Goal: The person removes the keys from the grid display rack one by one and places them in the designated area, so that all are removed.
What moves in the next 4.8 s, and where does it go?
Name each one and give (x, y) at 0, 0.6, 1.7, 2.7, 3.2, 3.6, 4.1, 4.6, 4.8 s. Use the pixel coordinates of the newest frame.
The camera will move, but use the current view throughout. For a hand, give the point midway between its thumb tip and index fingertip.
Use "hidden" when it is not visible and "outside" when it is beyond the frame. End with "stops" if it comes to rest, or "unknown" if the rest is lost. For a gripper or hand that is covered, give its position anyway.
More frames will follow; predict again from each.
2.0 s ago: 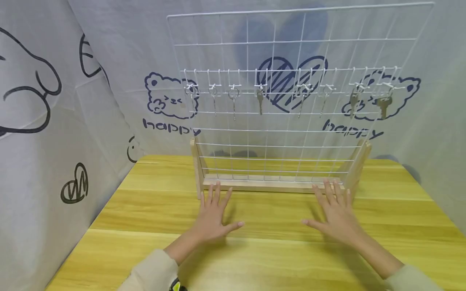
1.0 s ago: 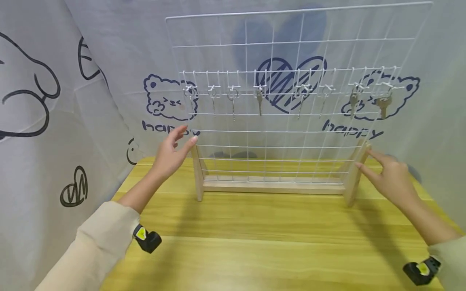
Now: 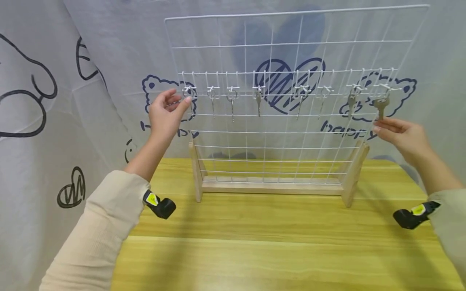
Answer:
silver key with ring: (189, 103) (190, 104) (190, 105) (188, 106) (186, 108) (190, 133) (198, 163) (209, 197) (212, 208)
left hand: (184, 97) (189, 96) (190, 99) (186, 98) (184, 101) (187, 126) (195, 155) (206, 186) (209, 197)

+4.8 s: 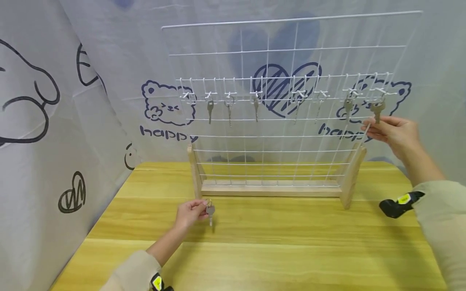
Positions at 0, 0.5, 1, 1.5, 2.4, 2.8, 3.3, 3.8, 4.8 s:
silver key with ring: (210, 212) (212, 222) (212, 223) stops
left hand: (208, 200) (211, 210) (210, 212) (212, 213) (212, 205) (209, 178) (203, 147) (201, 118) (209, 105)

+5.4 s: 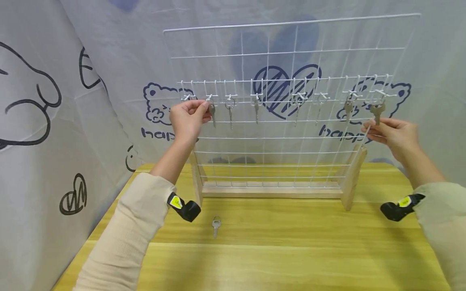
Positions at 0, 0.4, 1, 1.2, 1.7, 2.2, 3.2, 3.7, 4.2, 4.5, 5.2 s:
silver key with ring: (213, 112) (213, 112) (211, 118) (215, 136) (227, 182) (230, 206) (232, 225) stops
left hand: (209, 105) (207, 106) (206, 113) (209, 131) (222, 175) (226, 197) (228, 214) (228, 215) (228, 216) (228, 217) (225, 212)

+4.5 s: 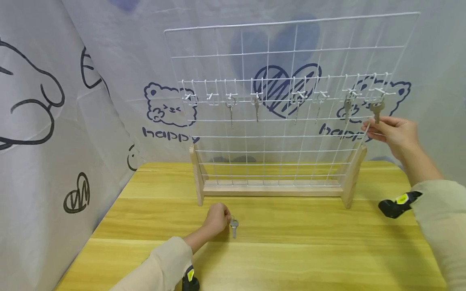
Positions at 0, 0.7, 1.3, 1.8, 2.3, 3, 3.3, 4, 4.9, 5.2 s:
silver key with ring: (231, 112) (231, 112) (231, 112) (231, 112) (231, 112) (231, 112) (232, 112) (232, 113) (234, 136) (237, 155)
left hand: (229, 215) (226, 210) (224, 172) (220, 139) (223, 114) (230, 108) (229, 106) (227, 105) (231, 127) (235, 147)

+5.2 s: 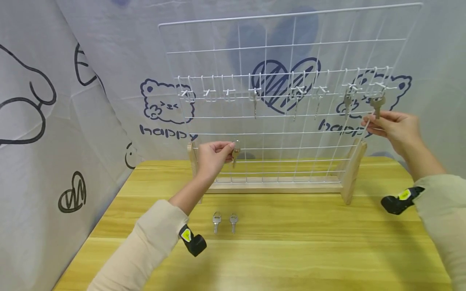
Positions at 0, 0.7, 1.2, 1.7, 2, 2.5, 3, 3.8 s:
silver key with ring: (236, 153) (246, 195) (248, 215) (251, 221) stops
left hand: (233, 144) (242, 185) (244, 202) (246, 209) (245, 209) (244, 211) (245, 211) (243, 206)

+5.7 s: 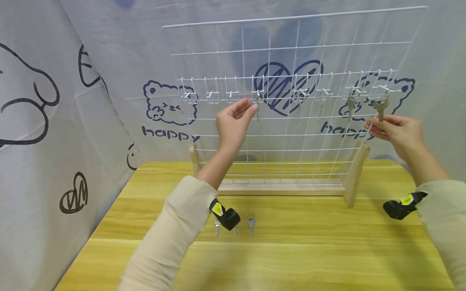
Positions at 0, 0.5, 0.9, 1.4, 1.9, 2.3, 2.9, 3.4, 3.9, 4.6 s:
silver key with ring: (258, 107) (258, 107) (258, 107) (260, 106) (261, 107) (259, 106) (264, 124) (269, 163) (271, 201) (269, 222)
left hand: (251, 105) (255, 101) (256, 99) (256, 99) (256, 101) (253, 100) (257, 118) (263, 156) (265, 192) (263, 210)

